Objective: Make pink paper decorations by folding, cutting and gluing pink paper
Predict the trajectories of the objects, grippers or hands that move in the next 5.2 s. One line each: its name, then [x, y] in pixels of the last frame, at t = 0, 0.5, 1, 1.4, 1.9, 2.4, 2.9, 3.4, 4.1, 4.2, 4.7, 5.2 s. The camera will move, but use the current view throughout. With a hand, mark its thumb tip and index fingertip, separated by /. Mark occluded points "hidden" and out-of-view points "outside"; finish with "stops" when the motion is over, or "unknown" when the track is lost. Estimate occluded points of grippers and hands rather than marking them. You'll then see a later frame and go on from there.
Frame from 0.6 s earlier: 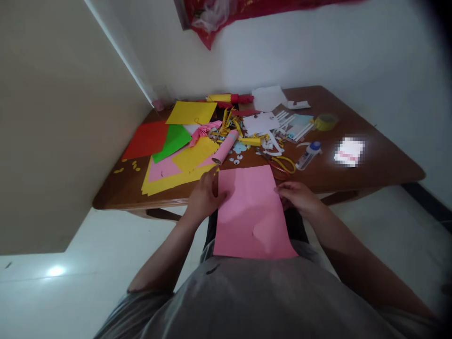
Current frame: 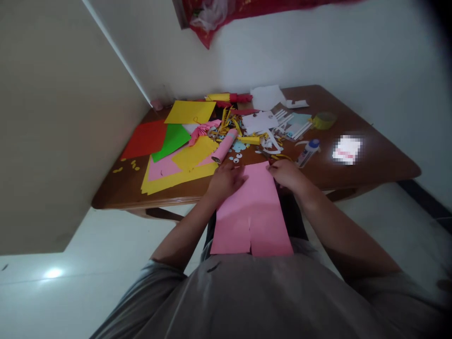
pink paper sheet: [251, 209] [251, 211] [252, 210] [251, 210] [252, 210] [252, 210] [252, 206] [253, 204] [253, 204] [253, 205] [253, 204] [255, 198]
right hand: [263, 168]/[269, 177] [267, 174]/[268, 176] [266, 173]/[268, 174] [267, 169]/[267, 177] [266, 175]/[267, 181] [267, 171]/[268, 179] [268, 171]/[270, 178] [268, 170]/[270, 180] [270, 177]/[271, 182] [271, 177]/[271, 182] [270, 176]/[273, 183] [269, 171]/[274, 181]

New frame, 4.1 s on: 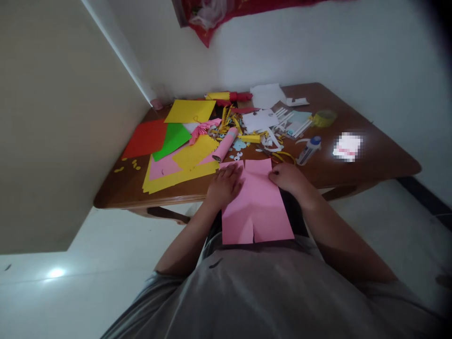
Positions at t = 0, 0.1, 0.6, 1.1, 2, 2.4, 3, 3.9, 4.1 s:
pink paper sheet: [254, 202] [254, 203] [254, 202] [256, 196] [258, 195] [258, 195] [255, 188] [255, 185] [255, 184]
left hand: [242, 181]/[243, 168] [242, 181]/[243, 168] [242, 181]/[243, 169] [244, 182]/[244, 171] [244, 184]/[245, 172] [242, 183]/[244, 171] [247, 186]/[246, 181] [247, 187]/[247, 177] [246, 185]/[247, 175]
right hand: [271, 175]/[272, 181] [271, 175]/[272, 181] [270, 174]/[274, 181] [270, 170]/[275, 179] [271, 172]/[276, 180] [273, 175]/[277, 182] [273, 171]/[277, 179] [276, 172]/[281, 179] [275, 172]/[281, 180]

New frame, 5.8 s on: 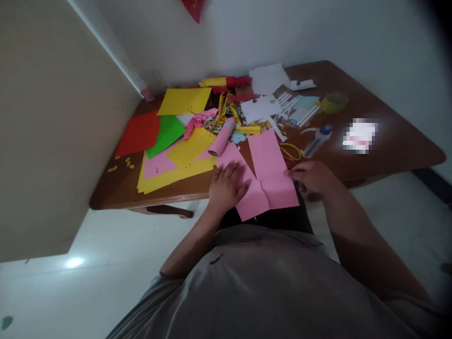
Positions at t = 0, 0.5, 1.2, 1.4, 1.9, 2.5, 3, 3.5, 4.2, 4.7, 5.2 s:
pink paper sheet: [257, 181] [256, 179] [257, 179] [259, 180] [257, 178] [252, 183] [249, 188] [245, 189] [242, 193] [239, 192] [219, 201]
pink paper strip: hidden hidden hidden hidden hidden hidden hidden hidden [276, 182] [276, 184] [242, 136]
left hand: [248, 181]/[246, 167] [247, 182]/[247, 168] [245, 198]/[245, 194] [235, 197]/[233, 200] [252, 193]/[253, 192] [250, 194]/[244, 185] [255, 201]/[254, 192] [245, 198]/[245, 200] [241, 192]/[236, 207] [234, 190]/[233, 200] [210, 203]/[211, 213]
right hand: [284, 173]/[288, 178] [281, 170]/[286, 175] [288, 172]/[289, 178] [289, 172]/[291, 176] [291, 170]/[292, 174] [295, 167]/[300, 168] [267, 187]/[269, 192] [282, 182]/[291, 198] [283, 190]/[282, 194] [286, 203]/[284, 203] [239, 122]/[242, 130]

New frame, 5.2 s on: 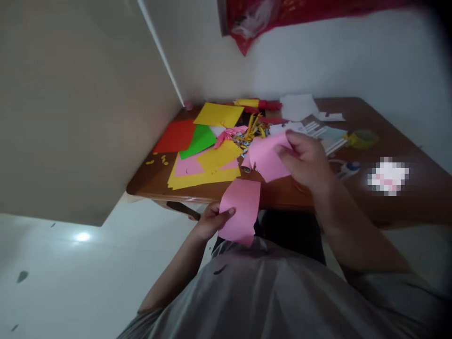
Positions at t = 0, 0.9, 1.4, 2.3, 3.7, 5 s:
pink paper sheet: [240, 210] [212, 180] [248, 186] [254, 193] [266, 177] [266, 150]
pink paper strip: [270, 155] [206, 134] stops
left hand: [233, 210]/[231, 219] [209, 185]/[206, 183] [251, 185]/[248, 182] [224, 187]/[230, 185] [211, 158]/[219, 170] [278, 153]/[273, 159]
right hand: [275, 146]/[275, 152] [225, 147]/[214, 149] [272, 184]/[277, 185] [286, 197]/[275, 198] [307, 179]/[308, 189] [269, 128]/[271, 142]

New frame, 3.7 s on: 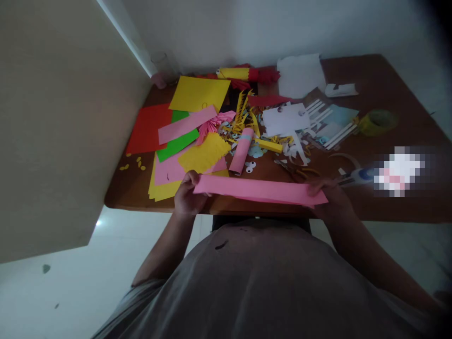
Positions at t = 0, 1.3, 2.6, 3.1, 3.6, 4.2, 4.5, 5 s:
pink paper sheet: [258, 190] [256, 166] [263, 152] [261, 149] [260, 158] [265, 168] [267, 165] [255, 165]
left hand: [188, 175]/[203, 182] [273, 173]/[266, 173] [261, 183]/[267, 192] [263, 184]/[266, 189] [264, 193]/[265, 200] [260, 201]/[260, 209] [256, 197]/[257, 205] [249, 199]/[251, 204]
right hand: [306, 188]/[306, 197] [260, 141]/[263, 154] [259, 175]/[262, 180] [256, 176]/[259, 181] [266, 163]/[270, 163] [295, 131]/[304, 134] [300, 127]/[306, 134] [255, 187]/[253, 190]

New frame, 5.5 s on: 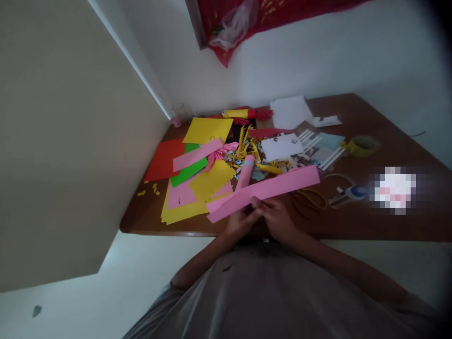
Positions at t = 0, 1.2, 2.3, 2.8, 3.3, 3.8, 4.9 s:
pink paper sheet: [261, 191] [251, 188] [262, 212] [261, 215] [261, 215] [262, 214] [256, 216]
left hand: [262, 209]/[259, 203] [226, 194]/[234, 206] [229, 217]/[226, 221] [230, 219]/[227, 221] [229, 218]/[224, 211] [241, 241]/[248, 222] [257, 253]/[250, 222]
right hand: [252, 202]/[253, 210] [290, 184]/[292, 189] [283, 201]/[290, 184] [256, 212]/[253, 210] [257, 213]/[251, 210] [257, 212]/[252, 210] [261, 245]/[255, 226]

